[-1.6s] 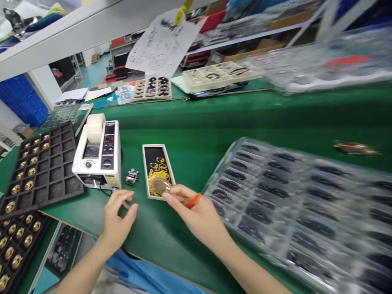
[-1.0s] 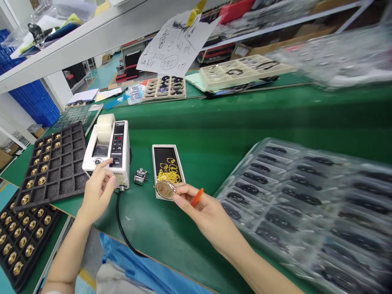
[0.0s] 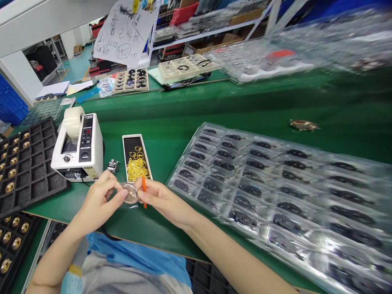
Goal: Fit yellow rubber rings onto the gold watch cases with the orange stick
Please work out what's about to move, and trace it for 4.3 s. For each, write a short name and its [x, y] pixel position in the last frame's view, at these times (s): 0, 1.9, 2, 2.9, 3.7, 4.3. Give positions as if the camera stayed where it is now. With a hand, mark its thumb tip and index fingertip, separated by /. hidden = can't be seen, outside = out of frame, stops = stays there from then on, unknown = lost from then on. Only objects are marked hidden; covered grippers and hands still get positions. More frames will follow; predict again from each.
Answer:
orange stick: [144, 192] [175, 124] [174, 128] [162, 179] [150, 195] [153, 194]
gold watch case: [130, 194] hidden hidden [173, 127] stops
gold watch case: [10, 187] [10, 193] [11, 192] [117, 176] [122, 169] [129, 171]
left hand: [125, 189]/[122, 199] [13, 184]/[12, 187] [14, 184]/[13, 186] [115, 174]/[119, 164] [120, 168]/[124, 159] [130, 175]/[132, 164]
right hand: [137, 191]/[138, 197] [147, 129]/[158, 136] unknown

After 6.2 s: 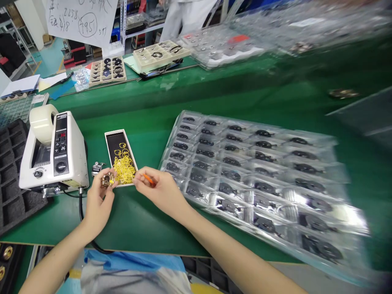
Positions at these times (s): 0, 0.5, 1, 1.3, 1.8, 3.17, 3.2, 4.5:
orange stick: [149, 180] [229, 157] [263, 207] [266, 207] [136, 177] [131, 181] [131, 181] [140, 196]
gold watch case: [108, 180] [102, 178] [105, 180] [110, 183] [114, 185] [119, 186] [119, 186] [116, 190]
left hand: [113, 186]/[113, 171] [111, 181]/[104, 168] [111, 183]/[105, 169] [114, 189]/[113, 172] [118, 191]/[119, 172] [123, 189]/[126, 175] [123, 188]/[126, 175] [123, 186]/[114, 183]
right hand: [133, 181]/[139, 188] [193, 158]/[186, 161] [236, 204]/[230, 210] [231, 201]/[223, 205] [120, 179]/[121, 185] [122, 181]/[121, 185] [122, 181]/[121, 186] [123, 185]/[116, 186]

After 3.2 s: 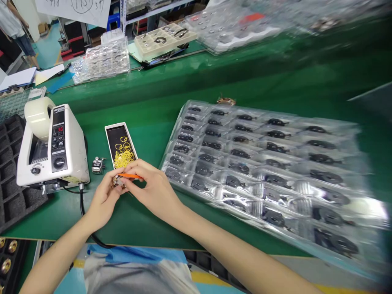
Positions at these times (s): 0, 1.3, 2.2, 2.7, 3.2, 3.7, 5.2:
orange stick: [132, 176] [141, 191] [139, 193] [137, 194] [141, 199] [139, 202] [134, 197]
gold watch case: [119, 181] [117, 185] [114, 185] [113, 185] [114, 194] [113, 191] [111, 200]
left hand: [123, 184]/[126, 170] [123, 182]/[115, 179] [118, 187]/[118, 179] [120, 186]/[117, 181] [122, 192]/[112, 194] [123, 190]/[113, 194] [62, 189]/[65, 198]
right hand: [123, 176]/[121, 181] [124, 180]/[117, 182] [121, 187]/[116, 184] [121, 186]/[118, 186] [122, 190]/[122, 198] [121, 193]/[128, 202] [118, 202]/[124, 206]

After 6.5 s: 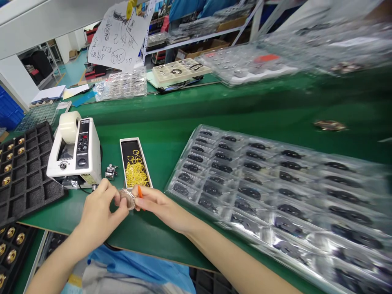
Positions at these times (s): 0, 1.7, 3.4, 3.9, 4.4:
orange stick: [140, 193] [176, 106] hidden hidden [176, 191]
gold watch case: [127, 198] hidden [178, 130] stops
gold watch case: [6, 180] [6, 180] [6, 180] [7, 188] [76, 201]
right hand: [135, 198]/[138, 207] [163, 109]/[166, 108] unknown

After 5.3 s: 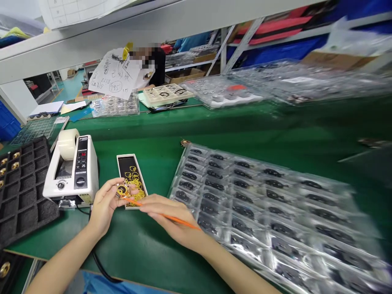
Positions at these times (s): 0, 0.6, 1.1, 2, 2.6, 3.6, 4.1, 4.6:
orange stick: [164, 215] [159, 215] [153, 229] [145, 212] [163, 205] [293, 177] [300, 184] [164, 187]
gold watch case: [122, 191] [129, 191] [130, 195] [133, 201] [125, 192] [117, 189] stops
left hand: [120, 184]/[124, 180] [129, 194]/[129, 182] [132, 194]/[131, 184] [137, 210]/[139, 192] [128, 201]/[129, 186] [125, 192]/[117, 180] [127, 196]/[120, 183] [126, 195]/[124, 181]
right hand: [148, 210]/[136, 212] [147, 206]/[136, 202] [144, 215]/[130, 211] [141, 201]/[136, 202] [145, 201]/[149, 210] [283, 180]/[289, 181] [279, 182]/[277, 186] [149, 183]/[146, 187]

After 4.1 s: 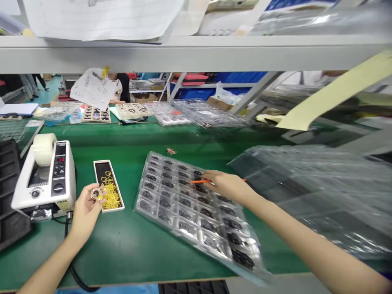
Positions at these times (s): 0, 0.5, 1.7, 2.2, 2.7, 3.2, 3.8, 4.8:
orange stick: [213, 181] [136, 188] [117, 198] [116, 195] [143, 198] [131, 183] [125, 174] [131, 182]
gold watch case: [97, 194] [100, 194] [106, 199] [105, 197] [108, 161] [105, 167] [103, 161] [96, 168]
left hand: [105, 199]/[98, 187] [105, 198]/[102, 185] [112, 199]/[110, 192] [107, 197]/[112, 199] [110, 155]/[107, 152] [108, 166]/[107, 154] [107, 164]/[108, 153] [107, 168]/[100, 165]
right hand: [203, 181]/[203, 183] [124, 185]/[121, 190] [112, 196]/[112, 196] [111, 193]/[111, 196] [127, 164]/[118, 165] [117, 161]/[110, 161] [112, 158]/[106, 160] [109, 167]/[108, 175]

